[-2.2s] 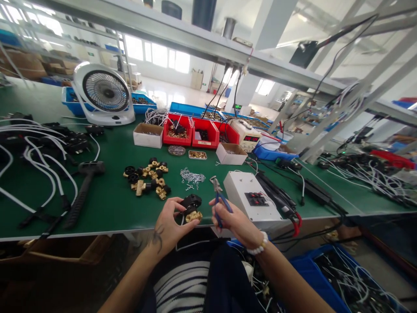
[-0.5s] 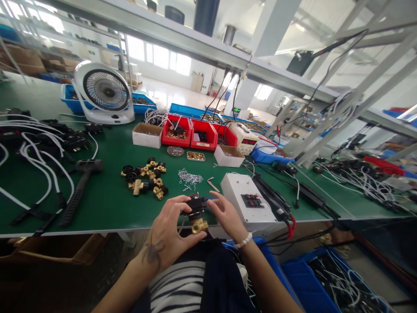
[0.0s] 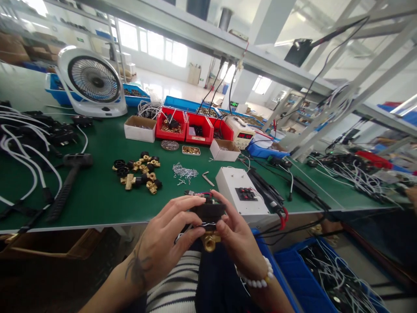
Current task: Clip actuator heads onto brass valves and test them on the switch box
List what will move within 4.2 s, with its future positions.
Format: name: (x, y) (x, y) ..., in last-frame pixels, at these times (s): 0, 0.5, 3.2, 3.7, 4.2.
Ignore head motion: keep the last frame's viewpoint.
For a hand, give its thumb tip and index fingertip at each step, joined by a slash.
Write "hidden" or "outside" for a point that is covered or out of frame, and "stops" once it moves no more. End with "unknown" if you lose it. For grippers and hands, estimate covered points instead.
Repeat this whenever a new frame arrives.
black actuator head with brass valve: (209, 219) (212, 221) (216, 225) (214, 228) (218, 231)
left hand: (199, 228)/(200, 227) (202, 229)/(204, 224) (139, 278)/(130, 283) (200, 235)/(206, 239) (218, 242)/(213, 211)
right hand: (217, 220)/(210, 191) (222, 228)/(218, 195) (223, 245)/(236, 202) (226, 238)/(225, 203) (237, 228)/(220, 207)

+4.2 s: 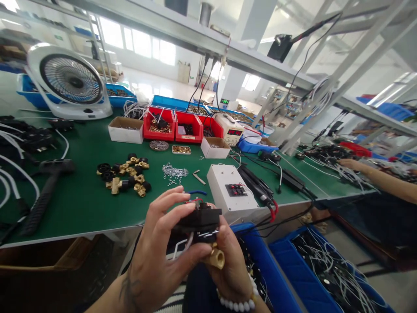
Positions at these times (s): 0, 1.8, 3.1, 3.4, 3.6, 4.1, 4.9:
black actuator head with brass valve: (202, 229) hidden hidden (188, 218) (189, 220) (189, 222) (186, 235)
right hand: (221, 224)/(206, 205) (218, 172)/(218, 170) (218, 168)/(218, 167) (219, 166)/(219, 165) (220, 165)/(220, 166) (221, 163)/(223, 169) (219, 162)/(222, 172)

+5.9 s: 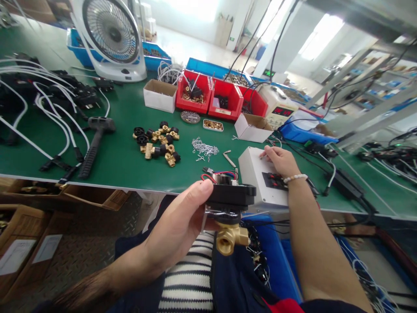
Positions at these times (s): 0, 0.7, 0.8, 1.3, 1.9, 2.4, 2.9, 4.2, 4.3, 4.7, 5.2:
black actuator head with brass valve: (227, 207) (220, 204) (217, 206) (220, 212) (219, 198) (219, 197) (219, 196) (192, 208) (205, 200) (221, 195) (245, 204)
left hand: (212, 179)/(236, 187) (200, 181)/(228, 200) (207, 184)/(232, 206) (218, 190)/(233, 201) (201, 177)/(225, 177) (206, 180)/(225, 177) (199, 179)/(224, 182) (206, 185)/(228, 192) (205, 176)/(232, 185) (212, 179)/(212, 171) (232, 210)/(225, 191)
right hand: (262, 145)/(261, 157) (267, 142)/(262, 158) (266, 142)/(262, 158) (257, 151)/(262, 155) (256, 152)/(261, 155) (256, 153)/(261, 155) (256, 152)/(261, 155) (254, 152)/(259, 155) (256, 149)/(259, 152) (222, 222)/(250, 188) (268, 230)/(275, 207)

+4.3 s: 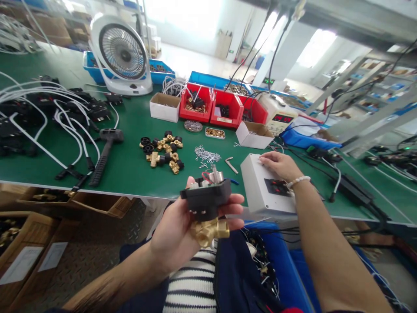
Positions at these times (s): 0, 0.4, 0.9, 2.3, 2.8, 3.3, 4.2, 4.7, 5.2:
black actuator head with brass valve: (208, 207) (223, 202) (245, 211) (264, 241) (262, 238) (250, 216) (234, 217) (225, 216) (231, 230)
left hand: (207, 183)/(232, 192) (214, 186)/(214, 178) (233, 216)/(226, 198) (225, 236)/(236, 200) (229, 235)/(237, 200) (229, 217)/(222, 191) (222, 216)/(212, 200) (206, 194)/(213, 199) (221, 228)/(234, 208)
right hand: (257, 156)/(261, 159) (225, 228)/(250, 195) (268, 236)/(274, 213) unknown

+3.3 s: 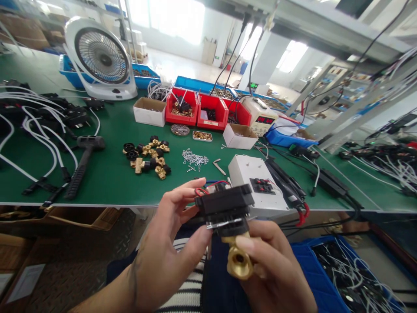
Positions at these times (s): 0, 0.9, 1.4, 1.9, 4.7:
black actuator head with brass valve: (228, 217) (213, 220) (203, 220) (211, 233) (199, 227)
left hand: (209, 220)/(201, 195) (198, 221)/(191, 205) (181, 199)/(193, 203) (198, 233)/(217, 211) (207, 245)/(201, 202)
right hand: (225, 256)/(234, 235) (242, 204)/(228, 200) (236, 197)/(227, 216) (244, 213)/(228, 208) unknown

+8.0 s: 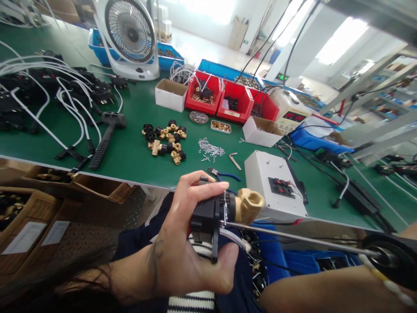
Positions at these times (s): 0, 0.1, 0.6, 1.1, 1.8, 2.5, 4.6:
black actuator head with brass valve: (219, 216) (216, 214) (202, 196) (213, 211) (225, 220) (252, 225) (229, 207)
black electric screwdriver: hidden hidden outside (315, 186) stops
left hand: (222, 242)/(230, 189) (220, 234)/(226, 186) (196, 183)/(208, 173) (196, 178)/(251, 198) (214, 228)/(230, 185) (225, 211)/(229, 166) (191, 192)/(194, 139)

